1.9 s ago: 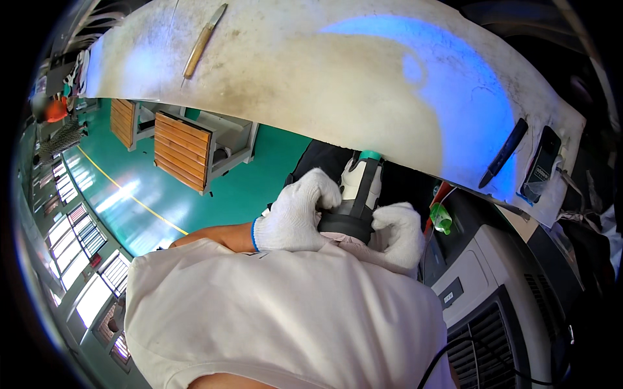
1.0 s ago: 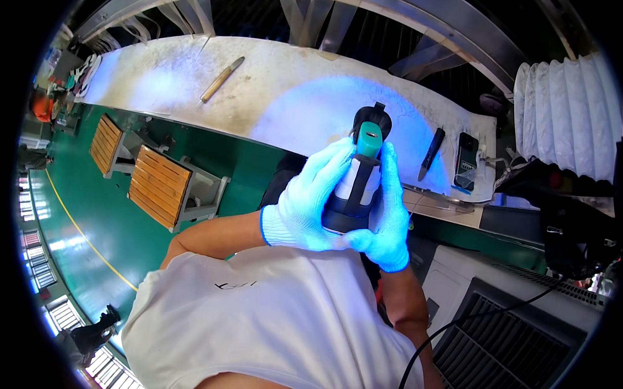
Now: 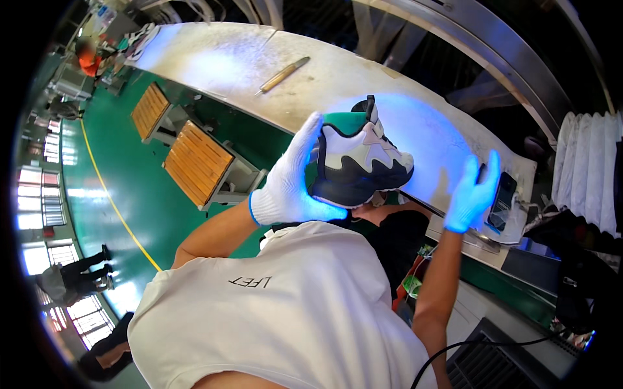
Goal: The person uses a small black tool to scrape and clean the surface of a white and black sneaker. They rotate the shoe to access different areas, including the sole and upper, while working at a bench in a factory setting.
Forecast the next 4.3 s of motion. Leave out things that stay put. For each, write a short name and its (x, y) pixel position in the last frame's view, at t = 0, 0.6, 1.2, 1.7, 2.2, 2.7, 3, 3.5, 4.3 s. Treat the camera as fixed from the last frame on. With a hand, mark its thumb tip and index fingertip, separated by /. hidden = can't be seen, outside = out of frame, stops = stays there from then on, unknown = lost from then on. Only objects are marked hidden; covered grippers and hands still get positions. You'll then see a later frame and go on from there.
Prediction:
white and black sneaker on green last: (360, 160) (361, 154) (359, 147) (364, 150) (348, 148) (350, 147) (343, 143) (343, 141) (350, 137)
black-handled scraping knife: (481, 175) (420, 149) (401, 149) (420, 154) (389, 150) (411, 136) (392, 137) (391, 135) (398, 129)
left hand: (347, 208)/(332, 117) (337, 196)/(349, 116) (351, 193)/(365, 114) (350, 191)/(371, 134) (347, 195)/(359, 138) (339, 191)/(349, 132) (337, 186)/(336, 127) (341, 171)/(336, 121) (341, 161)/(341, 120)
right hand: (467, 159)/(488, 152) (441, 117)/(431, 120) (452, 117)/(430, 123) (461, 126)/(439, 130) (436, 108)/(413, 124) (451, 109)/(418, 118) (429, 93)/(400, 106) (427, 96)/(399, 110) (396, 84)/(392, 101)

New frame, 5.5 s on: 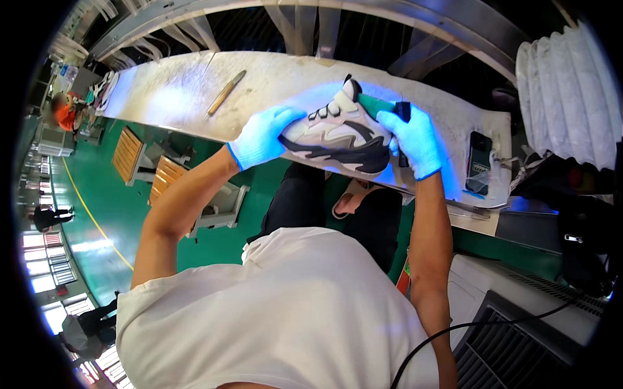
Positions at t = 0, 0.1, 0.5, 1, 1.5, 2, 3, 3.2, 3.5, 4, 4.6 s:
white and black sneaker on green last: (341, 131) (346, 136) (362, 135) (352, 136) (361, 136) (360, 135) (350, 154) (350, 153) (347, 160) (314, 170) (278, 134)
black-handled scraping knife: (403, 131) (405, 134) (425, 140) (388, 112) (400, 128) (402, 143) (439, 151) stops
left hand: (287, 142)/(306, 115) (301, 155)/(317, 109) (336, 156)/(351, 111) (355, 167)/(361, 122) (351, 165)/(361, 127) (354, 167)/(362, 134) (337, 185)/(354, 118) (334, 185)/(352, 121) (330, 192)/(347, 124) (311, 176)/(298, 144) (247, 80)/(292, 87)
right hand: (384, 116)/(385, 117) (382, 116)/(385, 120) (415, 109)/(411, 123) (399, 77)/(384, 96) (422, 97)/(408, 111) (435, 121)/(424, 124) (350, 183)/(371, 156) (355, 187)/(368, 157) (362, 200)/(365, 173) (363, 178)/(369, 137) (270, 194)/(318, 123)

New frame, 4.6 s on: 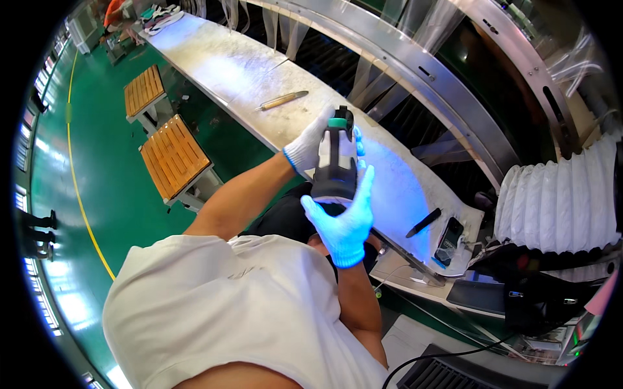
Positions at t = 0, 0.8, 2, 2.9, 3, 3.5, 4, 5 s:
white and black sneaker on green last: (336, 160) (364, 181) (314, 210) (322, 206) (322, 205) (323, 204) (318, 207) (357, 187)
black-handled scraping knife: (424, 223) (424, 223) (364, 182) (358, 187) (360, 186) (361, 179) (353, 182) (395, 215)
left hand: (331, 106)/(358, 132) (373, 164)/(355, 146) (319, 217)/(305, 193) (326, 222)/(317, 192) (327, 222)/(318, 192) (325, 223)/(316, 190) (323, 224)/(318, 192) (345, 196)/(360, 183)
right hand: (308, 202)/(373, 168) (393, 204)/(404, 178) (354, 172)/(350, 172) (345, 179)/(344, 183) (347, 177)/(347, 183) (353, 172)/(347, 175) (340, 172)/(338, 181) (403, 200)/(395, 194)

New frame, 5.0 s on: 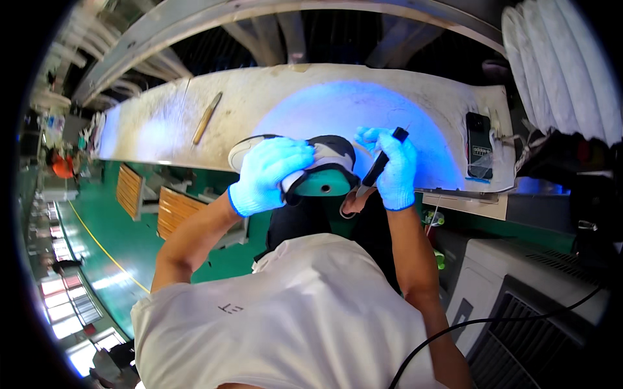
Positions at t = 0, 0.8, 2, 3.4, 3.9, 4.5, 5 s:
white and black sneaker on green last: (310, 163) (313, 164) (310, 159) (319, 116) outside hidden hidden
black-handled scraping knife: (382, 161) (343, 130) (400, 112) (423, 130) (425, 129) (416, 132) (422, 136)
left hand: (304, 180)/(309, 158) (308, 183)/(310, 170) (311, 169)/(318, 146) (292, 149)/(298, 98) (252, 21)/(243, 4) unknown
right hand: (383, 133)/(370, 131) (324, 125)/(326, 134) (380, 98)/(388, 100) (407, 125)/(422, 117) (414, 125)/(434, 109) (403, 130)/(418, 113) (414, 139)/(422, 119)

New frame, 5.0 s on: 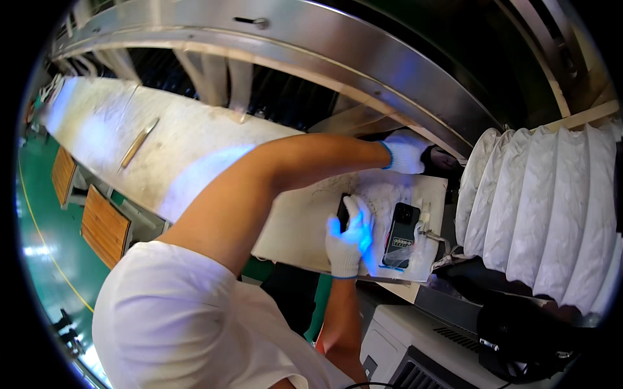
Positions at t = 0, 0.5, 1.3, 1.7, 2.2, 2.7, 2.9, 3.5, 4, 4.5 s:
white and black sneaker on green last: (440, 160) (374, 161) (225, 168) (247, 197) (236, 205) (239, 206) (238, 203) stops
black-handled scraping knife: (344, 216) (343, 219) (351, 207) (348, 207) (343, 210) (338, 219) (306, 218) (271, 208) (269, 212) (275, 217)
left hand: (421, 169)/(428, 150) (429, 163)/(433, 148) (181, 198)/(190, 156) (232, 223)/(239, 133) (220, 235)/(225, 159) (228, 236)/(230, 155) (230, 236)/(231, 153) (225, 231)/(233, 161) (218, 227)/(229, 159) (222, 224)/(221, 149)
right hand: (335, 217)/(348, 200) (334, 216)/(348, 202) (340, 202)/(360, 189) (339, 203)/(368, 192) (334, 208)/(355, 191) (333, 205)/(342, 190) (313, 192)/(319, 190) (286, 180)/(286, 187) (276, 187)/(275, 198) (285, 198)/(284, 209)

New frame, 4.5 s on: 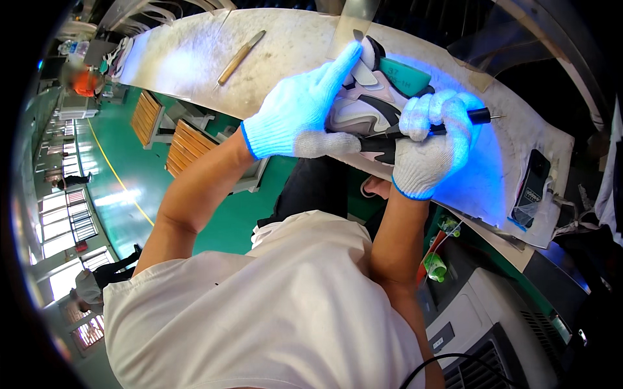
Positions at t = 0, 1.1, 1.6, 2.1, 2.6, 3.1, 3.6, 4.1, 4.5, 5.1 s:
white and black sneaker on green last: (372, 109) (374, 117) (370, 121) (372, 126) (375, 118) (377, 118) (377, 114) (372, 111) (383, 102) (382, 102)
black-handled scraping knife: (433, 126) (462, 148) (409, 164) (412, 171) (417, 163) (429, 154) (432, 141) (433, 137) (476, 139) (471, 138)
left hand: (351, 139)/(356, 45) (346, 141)/(341, 52) (343, 153)/(347, 68) (342, 156)/(348, 74) (355, 148)/(348, 58) (350, 150)/(351, 66) (336, 151)/(345, 51) (336, 142)/(356, 54) (338, 137)/(370, 53) (339, 141)/(369, 51)
right hand: (448, 104)/(446, 118) (435, 120)/(456, 111) (362, 160)/(439, 122) (365, 160)/(418, 129) (375, 159)/(416, 122) (386, 155)/(408, 132) (398, 145)/(409, 118) (406, 136)/(413, 119) (459, 128)/(476, 118) (458, 132)/(483, 118)

